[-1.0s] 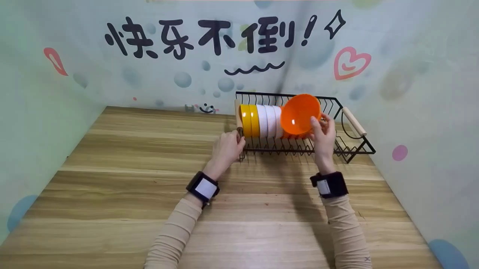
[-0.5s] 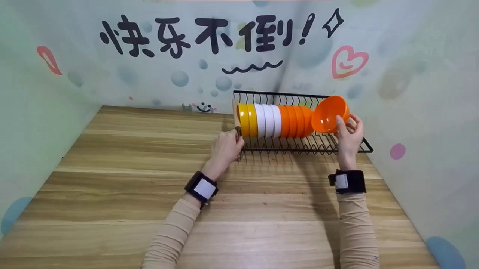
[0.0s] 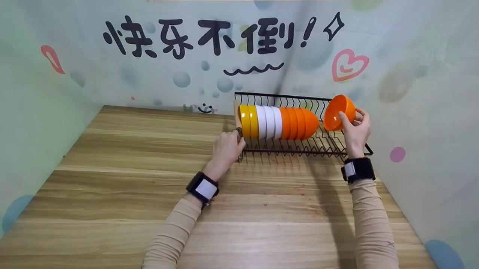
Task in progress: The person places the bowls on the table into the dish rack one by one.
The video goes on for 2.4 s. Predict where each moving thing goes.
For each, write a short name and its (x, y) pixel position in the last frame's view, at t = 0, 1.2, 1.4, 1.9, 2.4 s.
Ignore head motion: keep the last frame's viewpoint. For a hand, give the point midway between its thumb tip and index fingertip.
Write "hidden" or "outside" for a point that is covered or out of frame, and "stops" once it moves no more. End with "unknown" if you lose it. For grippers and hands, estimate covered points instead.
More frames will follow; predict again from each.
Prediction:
orange bowl: (339, 113) (321, 122) (320, 123) stops
right hand: (346, 105) (322, 110) (320, 111) stops

